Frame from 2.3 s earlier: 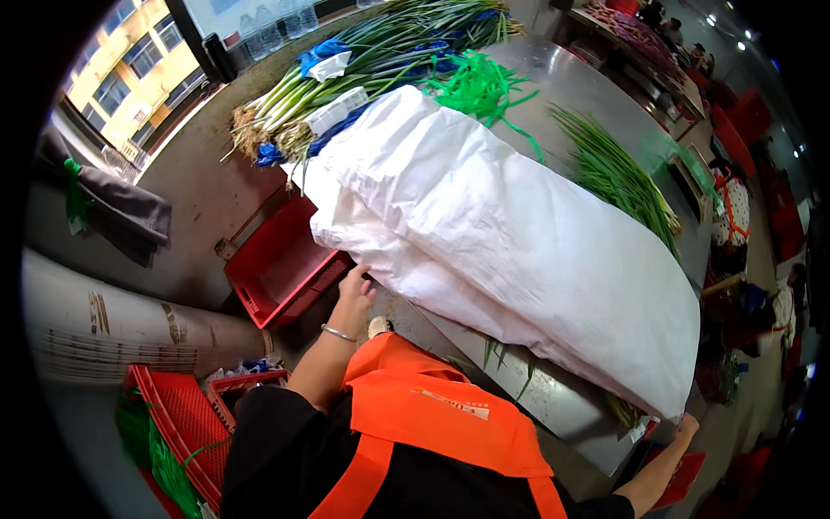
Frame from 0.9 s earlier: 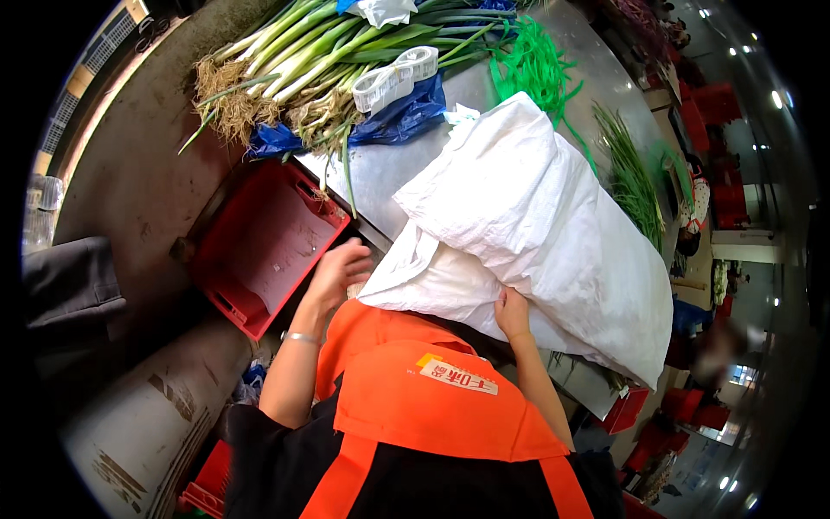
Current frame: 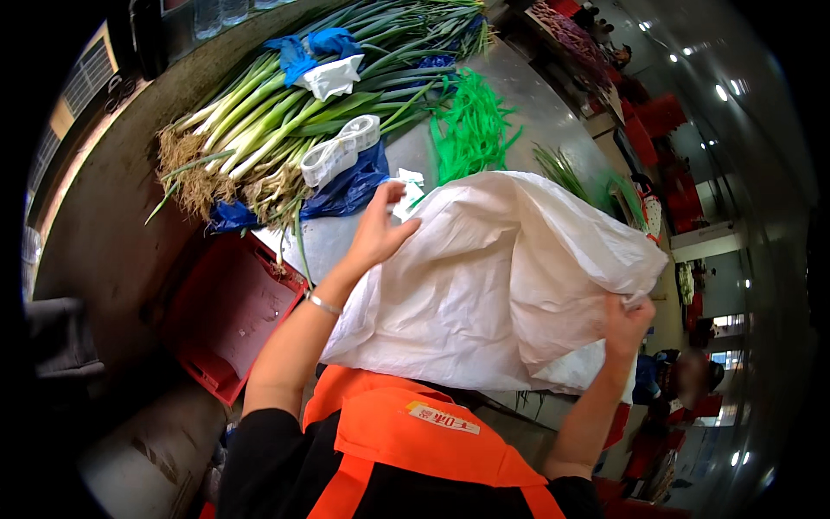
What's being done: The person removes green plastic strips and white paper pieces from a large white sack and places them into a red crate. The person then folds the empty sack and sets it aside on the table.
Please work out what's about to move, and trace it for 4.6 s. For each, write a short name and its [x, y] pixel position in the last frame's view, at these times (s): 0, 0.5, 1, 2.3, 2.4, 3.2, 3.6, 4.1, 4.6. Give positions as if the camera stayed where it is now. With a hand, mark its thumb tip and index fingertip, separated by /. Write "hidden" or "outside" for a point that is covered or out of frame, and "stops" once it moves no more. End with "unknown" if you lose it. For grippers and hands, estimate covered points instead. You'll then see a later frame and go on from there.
large white woven sack: [493, 279] [540, 301] [524, 301] [465, 302] [471, 304] [547, 336] [573, 342] [566, 341] [547, 342]
left hand: [421, 226]/[408, 191] [474, 263]/[483, 237] [369, 170]/[360, 168] [321, 233]/[318, 243] [327, 228]/[319, 225] [496, 252]/[506, 223] [599, 376]/[618, 353] [591, 340]/[601, 318] [529, 313]/[533, 291]
right hand: [610, 287]/[613, 279] [679, 337]/[677, 328] [480, 370]/[473, 342] [559, 392]/[555, 389] [557, 391]/[553, 388] [598, 406]/[585, 406] [615, 390]/[609, 387] [616, 393]/[613, 386] [664, 393]/[661, 385]

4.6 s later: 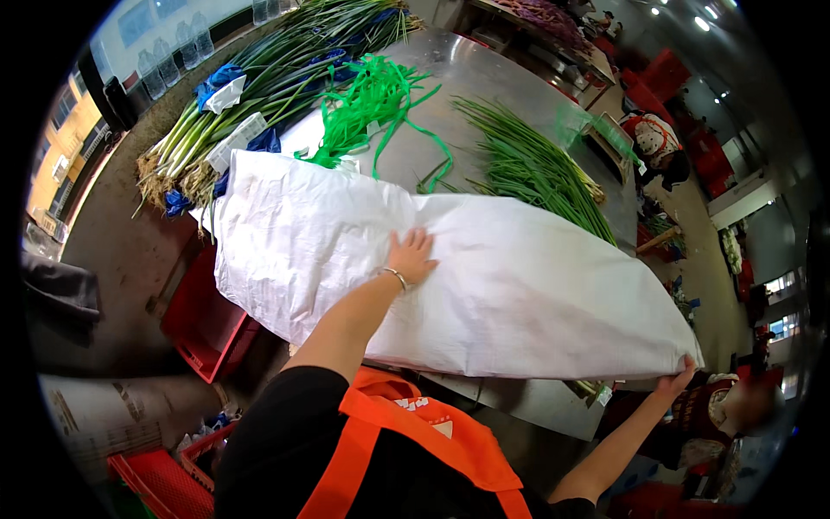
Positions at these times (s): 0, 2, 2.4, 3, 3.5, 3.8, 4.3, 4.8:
large white woven sack: [441, 279] [346, 276] [345, 284] [348, 255] [351, 255] [335, 253] [346, 244] [353, 260]
left hand: [441, 258]/[440, 230] [458, 198]/[446, 194] [452, 202]/[442, 199] [466, 233]/[470, 199] [253, 210]/[246, 212] [240, 202]/[230, 190] [354, 177]/[358, 146] [355, 195]/[363, 172]
right hand: [688, 358]/[684, 347] [422, 366]/[441, 365] [418, 371]/[420, 386] [434, 373]/[433, 374] [433, 366]/[442, 362] [413, 352]/[426, 346] [413, 353]/[419, 353] [368, 357]/[373, 354]

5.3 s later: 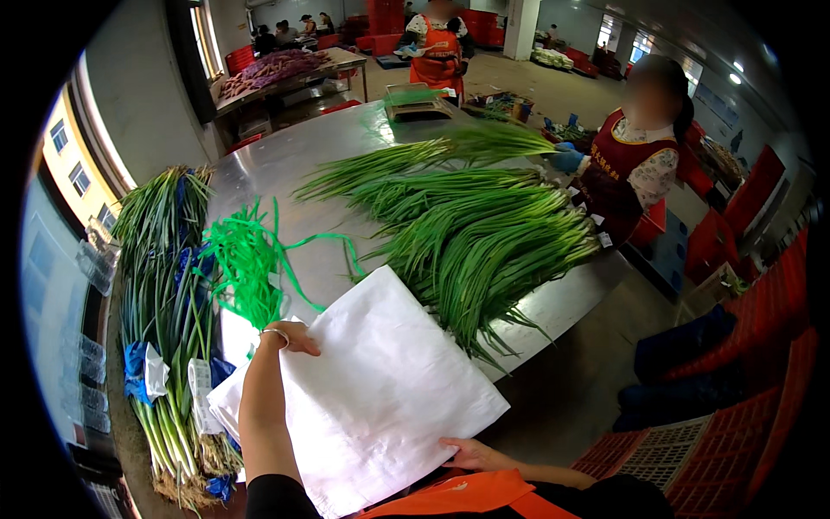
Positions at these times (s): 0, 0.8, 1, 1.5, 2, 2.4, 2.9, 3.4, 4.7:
large white woven sack: [366, 387] [235, 211] [212, 164] [335, 368] [353, 384] [354, 387] [354, 388] [347, 386] [354, 388]
left hand: [315, 354]/[302, 351] [114, 266]/[116, 242] [115, 307]/[112, 281] [291, 455]/[284, 445] [309, 447]/[309, 448] [305, 440]/[305, 448] [305, 441]/[301, 454] stops
right hand: [442, 440]/[434, 439] [436, 140]/[419, 128] [422, 143]/[400, 126] [440, 349]/[433, 345] [439, 368]/[438, 366] [439, 369]/[440, 368] [438, 371]/[440, 371] [428, 371]/[435, 368] [435, 371]/[437, 371]

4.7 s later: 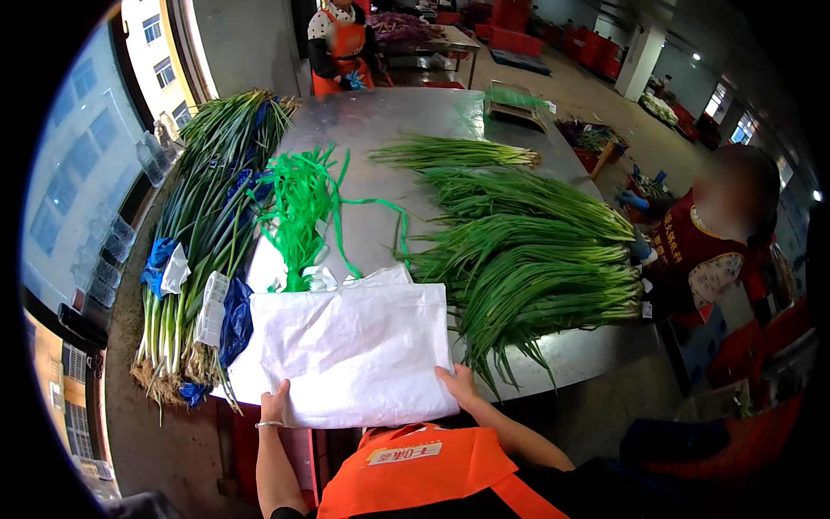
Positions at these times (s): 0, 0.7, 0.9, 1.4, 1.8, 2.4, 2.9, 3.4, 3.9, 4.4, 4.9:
large white woven sack: [355, 356] [356, 356] [355, 355] [354, 353] [353, 351] [359, 350] [357, 357] [356, 355] [346, 349] [336, 349] hidden
left hand: [286, 382]/[280, 390] [288, 382]/[280, 390] [288, 383]/[279, 390] [286, 382]/[280, 389] [286, 382]/[280, 388] [287, 380]/[282, 386] [286, 383]/[277, 393] [283, 390]/[281, 396] [278, 386]/[275, 389] [317, 355]/[301, 326] unknown
right hand: [437, 370]/[439, 371] [437, 370]/[440, 370] [437, 370]/[440, 370] [436, 370]/[439, 370] [434, 369]/[437, 369] [433, 367]/[439, 369] [439, 370]/[440, 371] [443, 368]/[446, 363] [435, 340]/[443, 334] [349, 341]/[344, 314] unknown

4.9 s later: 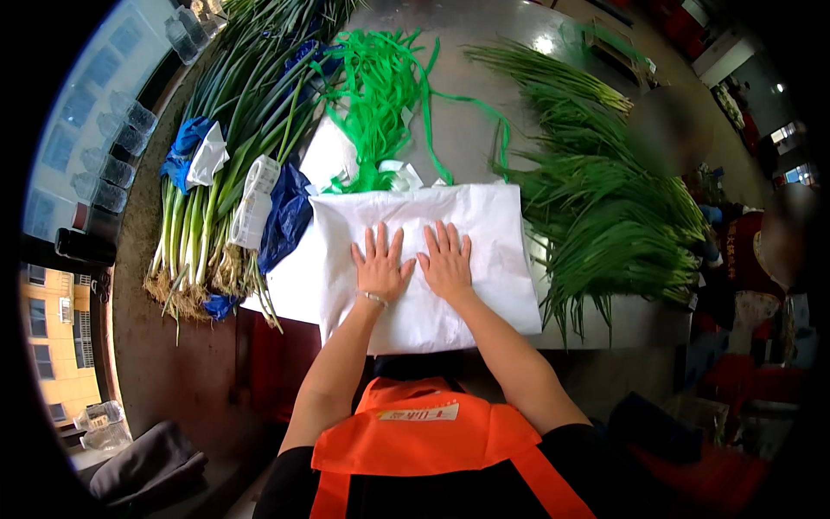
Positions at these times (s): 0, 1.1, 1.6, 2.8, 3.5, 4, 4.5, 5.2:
large white woven sack: hidden [429, 261] [426, 252] [427, 247] [408, 277] [378, 283] [357, 283] [333, 289]

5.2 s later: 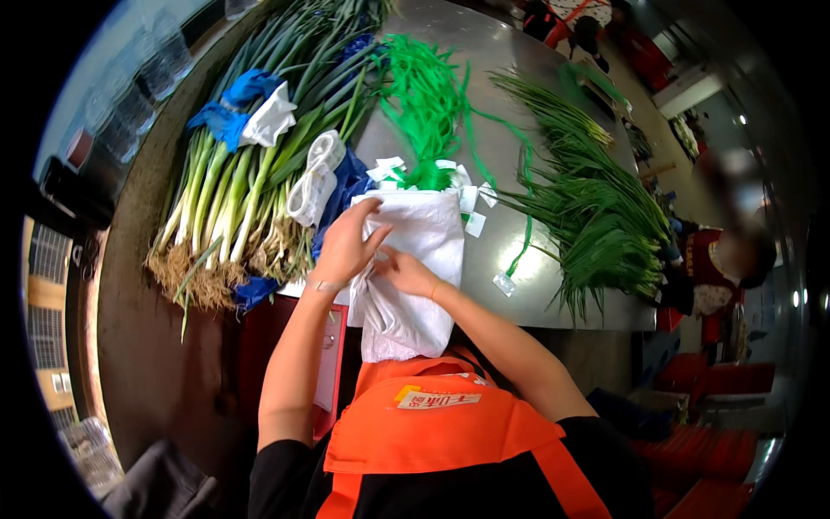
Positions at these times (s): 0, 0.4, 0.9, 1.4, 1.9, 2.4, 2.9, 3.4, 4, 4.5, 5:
large white woven sack: [409, 272] [407, 273] [419, 280] [533, 363] [560, 424] [567, 442] [531, 472] [503, 448] [483, 499] [483, 491] [462, 505]
left hand: [386, 230]/[378, 210] [416, 216]/[413, 197] [441, 224]/[441, 201] [564, 317]/[555, 307] [581, 373]/[567, 383] [574, 368]/[564, 385] [547, 435]/[530, 446] [512, 436]/[505, 441] [485, 495]/[475, 495] [482, 488]/[474, 488] [463, 501]/[453, 501]
right hand: [376, 268]/[380, 251] [412, 347]/[405, 319] [417, 355]/[420, 331] [536, 408]/[528, 383] [559, 464]/[553, 445] [567, 490]/[565, 479] [514, 500]/[515, 498] outside outside outside outside

